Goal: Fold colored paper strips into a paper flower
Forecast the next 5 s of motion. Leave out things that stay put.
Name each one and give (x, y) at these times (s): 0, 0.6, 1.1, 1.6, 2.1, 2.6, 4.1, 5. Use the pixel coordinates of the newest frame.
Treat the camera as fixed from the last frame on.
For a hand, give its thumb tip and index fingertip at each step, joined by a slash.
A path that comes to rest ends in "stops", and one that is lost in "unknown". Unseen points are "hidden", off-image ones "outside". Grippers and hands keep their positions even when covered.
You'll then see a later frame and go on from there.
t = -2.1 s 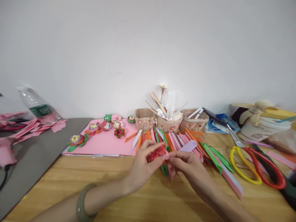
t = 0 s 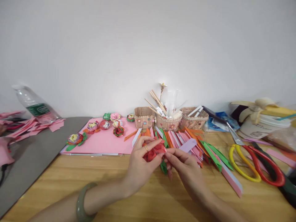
red and pink paper flower: (155, 152) (157, 153) (157, 153) (158, 154) (161, 156) (162, 156) (160, 153) (164, 151)
left hand: (160, 153)/(163, 140) (161, 157)/(165, 139) (161, 157)/(164, 139) (163, 156)/(165, 141) (170, 162)/(169, 150) (173, 165)/(168, 150) (157, 149)/(158, 145) (166, 158)/(161, 135)
right hand: (164, 152)/(163, 160) (166, 151)/(165, 159) (166, 152)/(165, 158) (173, 145)/(170, 153) (170, 153)/(164, 149) (168, 151)/(170, 155) (170, 152)/(170, 157) (173, 150)/(168, 144)

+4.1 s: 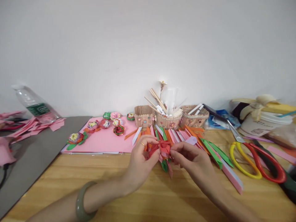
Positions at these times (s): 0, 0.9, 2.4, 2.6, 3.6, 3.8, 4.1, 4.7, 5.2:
left hand: (157, 147)/(158, 143) (167, 156)/(161, 133) (161, 158)/(165, 138) (160, 157)/(164, 138) (160, 156)/(163, 143) (161, 157)/(164, 140) (164, 156)/(163, 134) (160, 150)/(161, 132) (160, 156)/(162, 135)
right hand: (170, 150)/(171, 155) (173, 148)/(168, 142) (168, 152)/(170, 158) (166, 151)/(169, 156) (166, 154)/(169, 160) (166, 153)/(170, 161) (169, 151)/(171, 157) (168, 152)/(167, 160) (166, 153)/(167, 159)

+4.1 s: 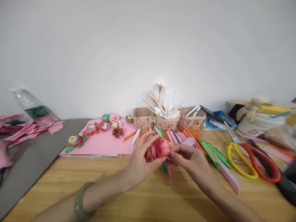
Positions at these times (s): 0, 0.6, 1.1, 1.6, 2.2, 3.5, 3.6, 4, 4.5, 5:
left hand: (163, 157)/(161, 135) (159, 152)/(159, 134) (159, 157)/(161, 136) (156, 150)/(156, 132) (158, 155)/(159, 137) (158, 153)/(158, 138) (158, 154)/(159, 139) (158, 154)/(159, 138) (159, 156)/(161, 141) (156, 155)/(161, 142)
right hand: (167, 152)/(169, 158) (166, 153)/(166, 161) (164, 155)/(165, 160) (166, 156)/(161, 151) (162, 152)/(163, 159) (164, 152)/(164, 159) (163, 153)/(165, 160) (165, 151)/(163, 158) (164, 155)/(171, 161) (163, 154)/(167, 160)

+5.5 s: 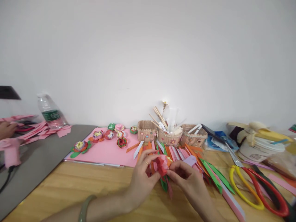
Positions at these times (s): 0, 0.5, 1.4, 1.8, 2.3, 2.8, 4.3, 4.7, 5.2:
red and pink paper flower: (161, 165) (165, 177) (162, 190) (162, 170) (162, 161) (161, 166) (156, 167) (157, 171) (156, 169)
left hand: (161, 169)/(162, 157) (165, 173)/(165, 165) (161, 175)/(161, 185) (159, 164)/(164, 157) (158, 160)/(160, 147) (166, 178)/(161, 148) (162, 170)/(161, 151) (159, 176)/(163, 156) (158, 172)/(160, 154)
right hand: (166, 169)/(168, 174) (171, 172)/(163, 166) (167, 174)/(173, 177) (171, 178)/(174, 183) (169, 175)/(167, 172) (168, 167)/(170, 174) (163, 171)/(165, 177) (163, 170)/(164, 176) (163, 172)/(161, 175)

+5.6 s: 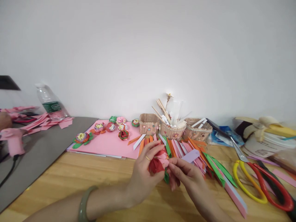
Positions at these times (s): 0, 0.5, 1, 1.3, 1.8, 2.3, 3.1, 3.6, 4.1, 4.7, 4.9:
red and pink paper flower: (159, 162) (160, 163) (162, 162) (161, 162) (160, 161) (159, 158) (160, 160) (162, 158) (161, 159) (166, 158) (166, 159)
left hand: (162, 165)/(164, 147) (162, 168)/(166, 148) (163, 170)/(167, 147) (163, 170)/(167, 148) (163, 168)/(165, 146) (164, 161)/(160, 144) (163, 166)/(162, 146) (161, 155)/(161, 144) (159, 153)/(161, 148) (165, 160)/(163, 144) (169, 165)/(165, 144)
right hand: (167, 163)/(166, 172) (167, 165)/(168, 173) (167, 165)/(171, 172) (167, 164)/(167, 169) (167, 164)/(166, 168) (171, 157)/(170, 168) (167, 162)/(168, 167) (171, 164)/(170, 167) (169, 169)/(168, 171) (169, 162)/(172, 171) (170, 159)/(174, 169)

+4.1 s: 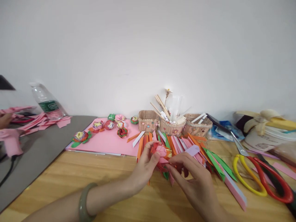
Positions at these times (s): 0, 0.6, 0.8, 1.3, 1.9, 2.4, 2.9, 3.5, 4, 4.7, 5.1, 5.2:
left hand: (158, 150)/(160, 145) (164, 157)/(162, 140) (169, 161)/(164, 140) (160, 153)/(162, 141) (162, 158)/(160, 141) (162, 157)/(160, 140) (162, 159)/(161, 142) (161, 157)/(159, 141) (162, 159)/(160, 142) stops
right hand: (168, 165)/(167, 167) (169, 158)/(172, 167) (169, 156)/(173, 165) (166, 160)/(165, 164) (167, 161)/(166, 166) (166, 159)/(164, 165) (168, 160)/(165, 163) (165, 159)/(164, 163) (167, 158)/(165, 163) stops

